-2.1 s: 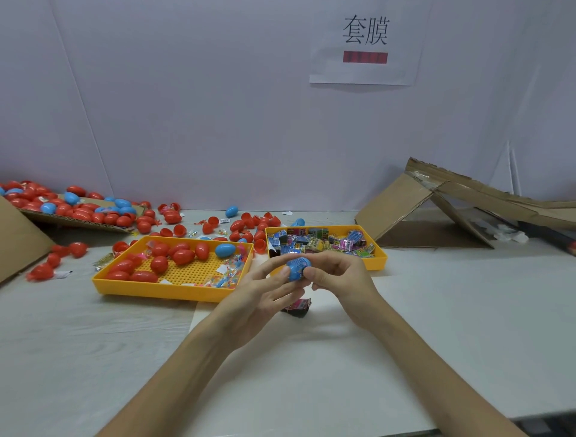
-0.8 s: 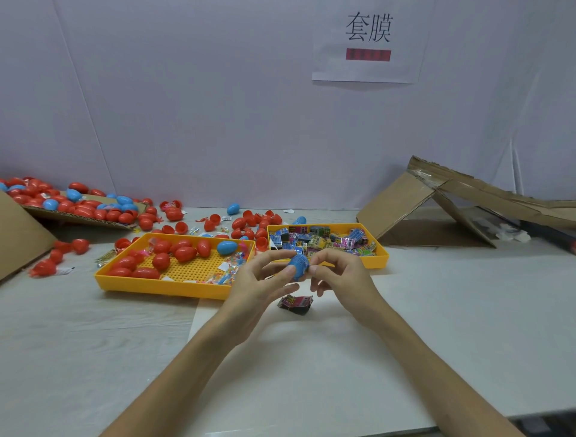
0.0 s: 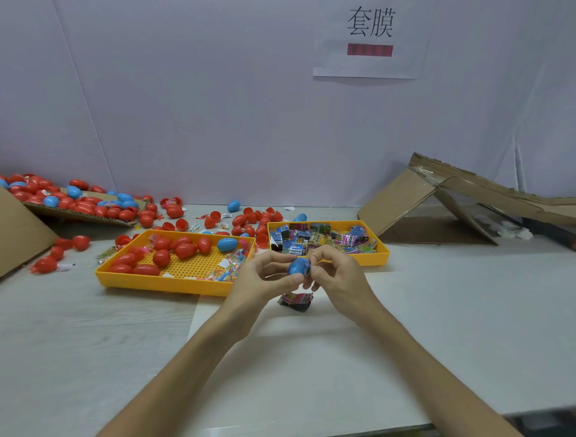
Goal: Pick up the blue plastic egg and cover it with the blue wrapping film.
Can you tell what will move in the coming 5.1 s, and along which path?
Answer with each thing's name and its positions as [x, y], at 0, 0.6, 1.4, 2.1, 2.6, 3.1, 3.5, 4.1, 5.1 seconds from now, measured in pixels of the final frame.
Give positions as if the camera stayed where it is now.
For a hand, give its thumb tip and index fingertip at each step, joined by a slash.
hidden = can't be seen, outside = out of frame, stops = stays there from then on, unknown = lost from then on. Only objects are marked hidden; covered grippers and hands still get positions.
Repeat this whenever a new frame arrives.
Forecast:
left hand: [303, 276]/[298, 260] [301, 274]/[289, 258] [304, 280]/[293, 266] [303, 279]/[296, 266] [304, 279]/[298, 266] [299, 264]/[298, 251] [295, 253]/[308, 252] [288, 251]/[310, 255] [291, 261]/[301, 256]
right hand: [312, 267]/[311, 269] [304, 264]/[303, 256] [309, 271]/[307, 274] [311, 270]/[310, 274] [310, 270]/[310, 274] [310, 257]/[308, 256] [301, 265]/[302, 255] [300, 269]/[301, 256] [304, 267]/[308, 260]

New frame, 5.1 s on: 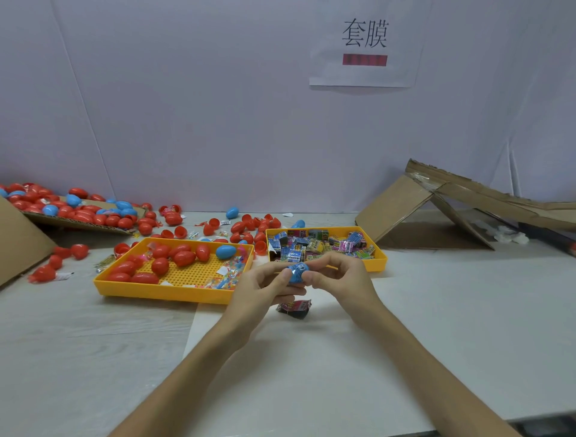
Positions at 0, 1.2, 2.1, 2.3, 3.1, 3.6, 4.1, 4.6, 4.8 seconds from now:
left hand: [289, 268]/[299, 263] [290, 266]/[300, 264] [286, 264]/[300, 262] [285, 263]/[301, 266] [301, 277]/[300, 258] [304, 288]/[295, 266] [307, 293]/[300, 272] [288, 264]/[293, 257] [293, 265]/[298, 260]
right hand: [302, 274]/[306, 267] [300, 273]/[300, 260] [299, 269]/[299, 249] [299, 274]/[301, 258] [303, 272]/[300, 264] [301, 275]/[302, 272] [306, 277]/[301, 284] [299, 272]/[301, 260] [298, 275]/[301, 263]

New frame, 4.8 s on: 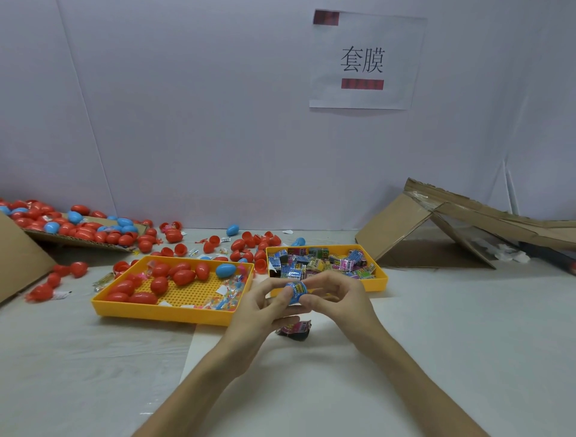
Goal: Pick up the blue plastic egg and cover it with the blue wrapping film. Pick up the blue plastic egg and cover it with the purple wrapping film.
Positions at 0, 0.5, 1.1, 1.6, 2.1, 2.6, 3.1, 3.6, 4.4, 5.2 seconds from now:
blue plastic egg: [295, 292] [296, 295] [299, 280] [293, 285] [294, 290] [296, 296] [317, 272] [462, 203] hidden hidden
blue wrapping film: [297, 291] [296, 295] [300, 281] [295, 282] [297, 289] [299, 296] [317, 271] [462, 203] hidden hidden
purple wrapping film: hidden hidden hidden hidden hidden hidden hidden [305, 327] [297, 319] [330, 290]
left hand: [293, 286]/[298, 280] [288, 282]/[300, 274] [296, 282]/[296, 262] [304, 293]/[299, 266] [301, 300]/[299, 274] [305, 304]/[299, 282] [303, 323]/[300, 288] [294, 332]/[305, 312] [291, 322]/[295, 306] [290, 321]/[291, 300]
right hand: [298, 296]/[301, 284] [300, 294]/[302, 292] [306, 286]/[301, 274] [305, 282]/[306, 272] [306, 288]/[305, 288] [305, 292]/[306, 297] [323, 273]/[320, 266] [406, 205]/[396, 206] [296, 309]/[305, 317] [333, 283]/[329, 292]

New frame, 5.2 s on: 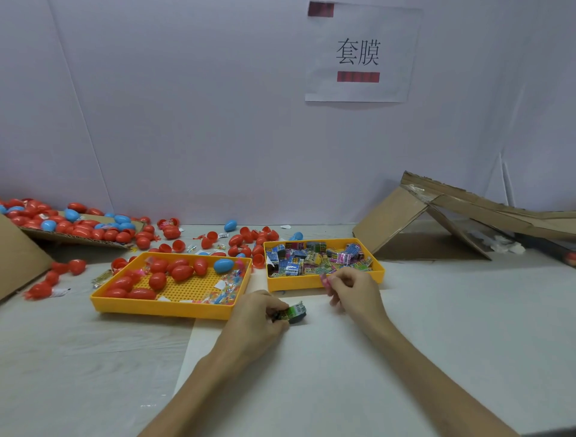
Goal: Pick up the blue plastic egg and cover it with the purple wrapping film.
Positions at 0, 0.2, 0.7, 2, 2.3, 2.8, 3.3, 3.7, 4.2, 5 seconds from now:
purple wrapping film: [328, 283] [321, 285] [326, 279] [296, 279] [296, 288] [293, 285] [296, 283] [295, 281] [306, 266] [302, 268]
blue plastic egg: [223, 266] [223, 266] [227, 264] [269, 279] [273, 287] [269, 285] [273, 284] [270, 275] [283, 270] [287, 274]
left hand: [288, 315]/[288, 294] [289, 292]/[294, 283] [231, 258]/[225, 249] [295, 271]/[298, 268] [296, 288]/[295, 284] [290, 286]/[288, 277] [293, 284]/[290, 279] [293, 277]/[288, 262] [291, 280]/[286, 261] [297, 282]/[291, 263]
right hand: [331, 276]/[326, 285] [324, 271]/[323, 275] [323, 275]/[327, 268] [295, 281]/[294, 263] [295, 291]/[292, 272] [295, 293]/[292, 283] [301, 277]/[300, 280] [297, 280]/[293, 278] [308, 267]/[306, 265] [306, 269]/[301, 265]

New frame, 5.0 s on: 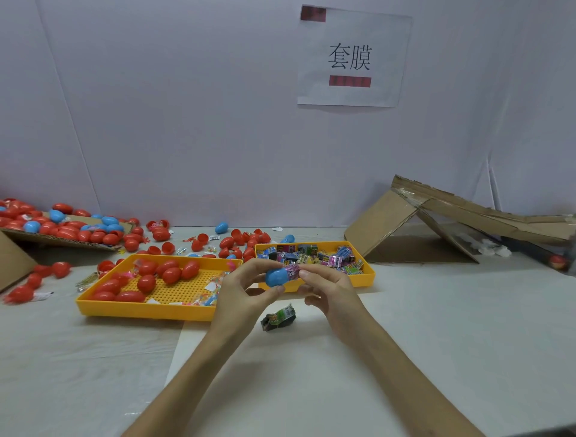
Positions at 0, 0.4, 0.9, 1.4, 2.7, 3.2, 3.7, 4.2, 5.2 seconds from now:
purple wrapping film: [292, 271] [292, 273] [287, 275] stops
left hand: [287, 285]/[282, 266] [290, 287]/[282, 270] [287, 284]/[285, 260] [281, 274]/[285, 258] [282, 284]/[287, 272] [282, 283]/[284, 268] [283, 285]/[287, 268] [283, 286]/[287, 270] [281, 279]/[283, 265]
right hand: [297, 272]/[292, 268] [293, 278]/[296, 266] [288, 280]/[292, 271] [288, 281]/[291, 278] [285, 289]/[286, 285] [293, 281]/[296, 268] [292, 281]/[295, 267] [292, 283]/[294, 270] [289, 281]/[288, 278]

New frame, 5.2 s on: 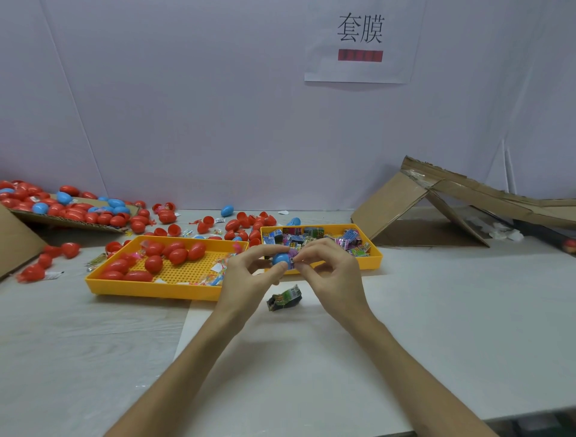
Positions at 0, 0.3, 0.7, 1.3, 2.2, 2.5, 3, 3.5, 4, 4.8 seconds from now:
right hand: [296, 262]/[294, 259] [294, 262]/[294, 261] [295, 264]/[293, 264] [295, 265]/[293, 262] [293, 260]/[291, 253] [291, 262]/[293, 255] [293, 263]/[295, 260] [295, 262]/[297, 248] [296, 261]/[300, 254] [297, 261]/[304, 251]

